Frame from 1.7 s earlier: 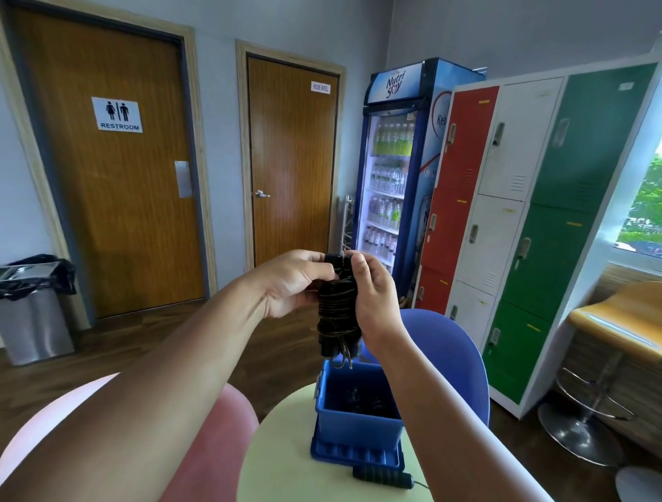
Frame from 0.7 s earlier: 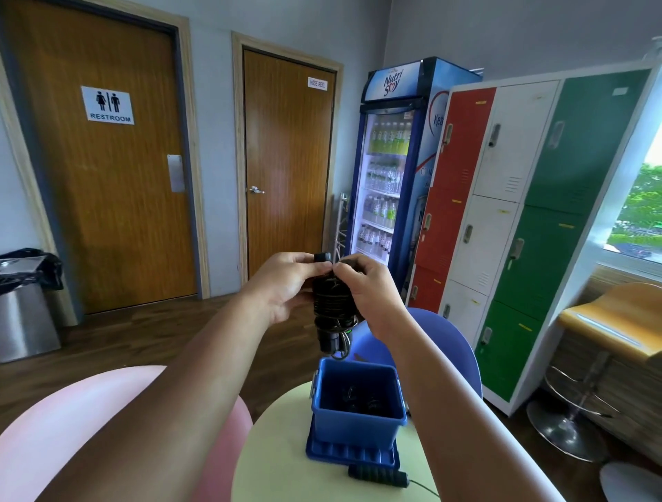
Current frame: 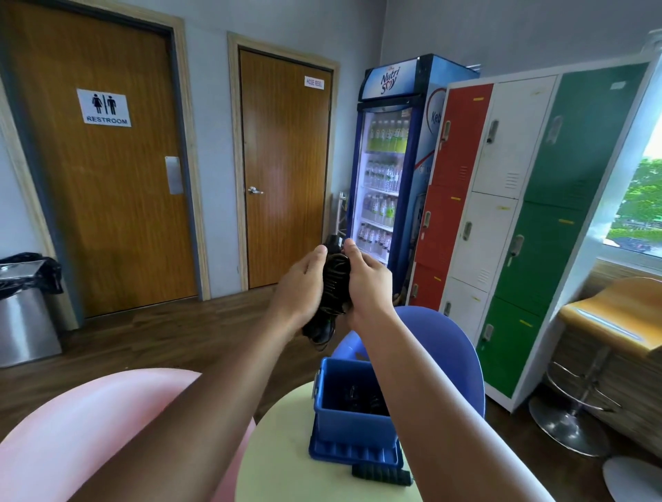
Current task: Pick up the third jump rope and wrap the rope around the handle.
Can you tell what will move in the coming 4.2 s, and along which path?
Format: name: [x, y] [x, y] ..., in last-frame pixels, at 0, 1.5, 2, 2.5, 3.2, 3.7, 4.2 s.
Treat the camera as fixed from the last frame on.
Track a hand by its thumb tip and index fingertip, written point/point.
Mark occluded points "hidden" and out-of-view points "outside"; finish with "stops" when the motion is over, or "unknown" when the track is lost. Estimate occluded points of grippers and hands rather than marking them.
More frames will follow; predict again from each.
black coiled jump rope: [332, 289] [340, 296] [332, 282] [337, 296] [349, 304] [382, 324] [387, 344]
left hand: [326, 237]/[341, 257] [341, 258]/[343, 267] [302, 261]/[306, 282] [290, 254]/[301, 286] [311, 258]/[316, 283] [357, 285]/[358, 309] [379, 327]/[377, 338]
right hand: [344, 240]/[331, 259] [360, 250]/[341, 258] [366, 258]/[359, 262] [364, 251]/[357, 284] [394, 267]/[403, 301] [427, 310]/[403, 335] [423, 334]/[402, 345]

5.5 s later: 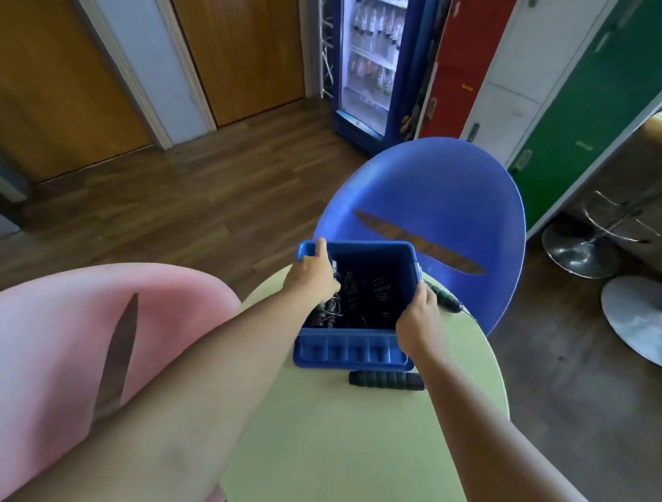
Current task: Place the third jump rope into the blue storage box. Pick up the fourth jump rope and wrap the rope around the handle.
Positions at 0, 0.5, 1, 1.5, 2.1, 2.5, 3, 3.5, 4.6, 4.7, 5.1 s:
jump rope with black and green handles: [387, 381] [387, 381] [387, 381] [387, 381] [387, 381] [387, 381] [399, 381] [420, 378] [441, 194] [415, 195] [335, 201]
left hand: [331, 283]/[319, 245] [327, 292]/[312, 255] [326, 321]/[322, 270] [328, 324]/[323, 273] [372, 321]/[373, 331] [377, 378]/[378, 354] [363, 375]/[373, 365] [392, 375]/[400, 361] [342, 190]/[398, 135] [322, 181]/[359, 131] [307, 211]/[314, 130]
right hand: [417, 314]/[414, 284] [417, 325]/[418, 285] [418, 327]/[420, 284] [418, 326]/[423, 282] [454, 304]/[448, 318] [454, 317]/[447, 308] [443, 316]/[440, 311] [476, 325]/[474, 312] [454, 175]/[428, 160] [421, 191]/[401, 160] [359, 232]/[347, 185]

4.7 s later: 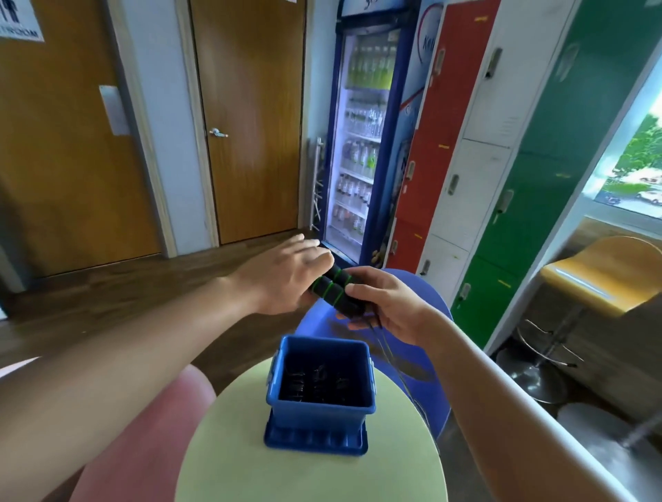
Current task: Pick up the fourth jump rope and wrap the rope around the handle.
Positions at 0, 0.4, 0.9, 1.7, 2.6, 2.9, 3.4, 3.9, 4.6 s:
jump rope with black and green handles: [337, 290] [314, 289] [319, 270] [360, 207] [359, 209] [383, 241] [386, 240] [375, 192] [436, 251]
left hand: [304, 284]/[321, 266] [296, 296]/[303, 264] [295, 282]/[304, 265] [371, 239]/[367, 234] [361, 232]/[337, 213] [395, 237]/[382, 248] [386, 225]/[390, 255] [379, 190]/[367, 199] [417, 247]/[427, 240]
right hand: [344, 290]/[338, 278] [317, 305]/[315, 286] [331, 294]/[323, 268] [428, 230]/[418, 241] [433, 269]/[428, 273] [431, 219]/[428, 217] [420, 225]/[417, 240] [415, 252]/[417, 264] [443, 215]/[450, 230]

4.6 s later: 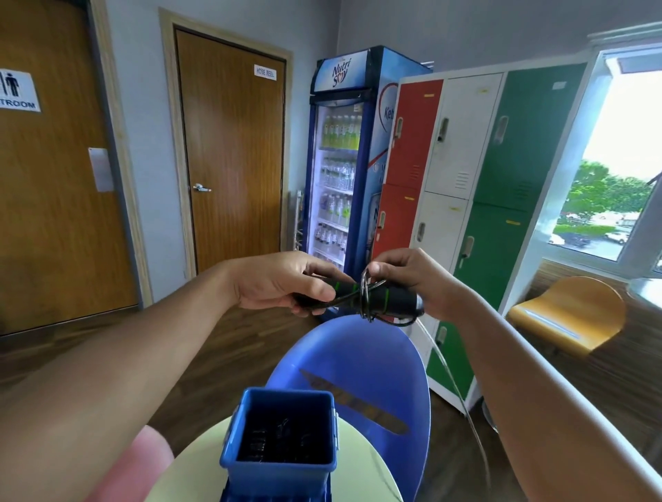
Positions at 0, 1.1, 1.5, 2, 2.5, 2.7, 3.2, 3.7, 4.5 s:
jump rope with black and green handles: [360, 299] [331, 297] [352, 255] [317, 233] [346, 287] [357, 262] [337, 227] [329, 284] [343, 244]
left hand: [335, 296]/[351, 289] [331, 277]/[319, 279] [329, 224]/[330, 244] [314, 219]/[298, 226] [334, 245]/[331, 264] [332, 225]/[334, 243] [333, 211]/[322, 225] [334, 260]/[314, 266] [312, 204]/[321, 231]
right hand: [359, 267]/[368, 280] [369, 261]/[368, 272] [357, 281]/[348, 292] [338, 294]/[336, 301] [359, 246]/[358, 253] [362, 265]/[360, 273] [341, 279]/[333, 288] [352, 262]/[351, 273] [350, 271]/[342, 285]

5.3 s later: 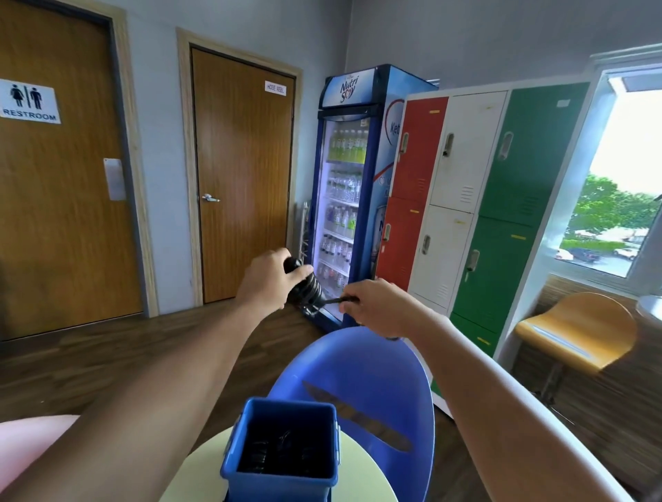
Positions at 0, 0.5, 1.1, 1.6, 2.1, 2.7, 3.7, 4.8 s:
jump rope with black and green handles: [304, 286] [332, 313] [326, 304] [317, 307] [313, 295] [322, 299] [330, 294] [323, 301]
left hand: [309, 265]/[289, 273] [326, 273]/[323, 290] [322, 261]/[322, 269] [328, 301]/[322, 269] [312, 271]/[320, 262] [349, 299]/[334, 269] [342, 263]/[342, 254] [342, 274]/[343, 245]
right hand: [344, 300]/[350, 310] [352, 273]/[349, 285] [337, 280]/[340, 292] [327, 291]/[329, 300] [340, 272]/[344, 288] [344, 267]/[347, 281] [343, 238]/[351, 261] [349, 252]/[352, 272]

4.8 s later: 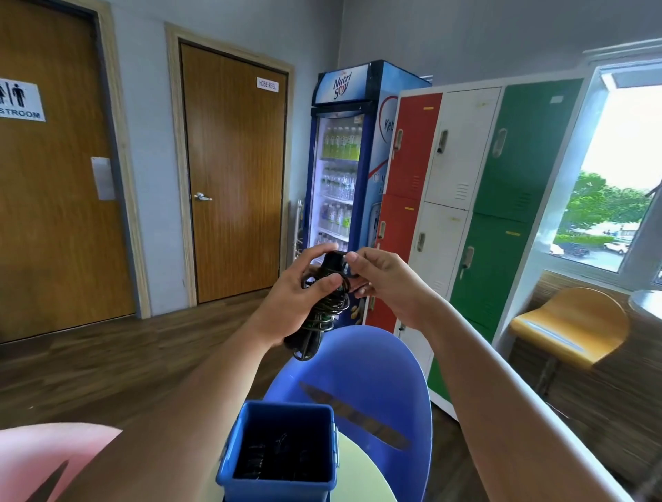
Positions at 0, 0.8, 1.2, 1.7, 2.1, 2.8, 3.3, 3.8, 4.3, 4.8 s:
jump rope with black and green handles: [320, 304] [318, 290] [314, 285] [308, 284] [305, 285] [309, 289] [313, 294] [317, 305] [308, 303] [302, 290]
left hand: [339, 276]/[339, 247] [330, 267]/[324, 247] [324, 258]/[316, 246] [307, 233]/[311, 247] [307, 228]/[309, 249] [298, 230]/[308, 253] [295, 230]/[305, 262] [321, 257]/[313, 271] [300, 247]/[304, 269] [303, 239]/[306, 247]
right hand: [346, 254]/[350, 274] [343, 246]/[346, 261] [339, 246]/[333, 254] [328, 244]/[323, 249] [326, 242]/[322, 247] [329, 255]/[319, 245] [332, 259]/[320, 253] [331, 259]/[319, 255] [318, 258]/[303, 251] [310, 250]/[304, 244]

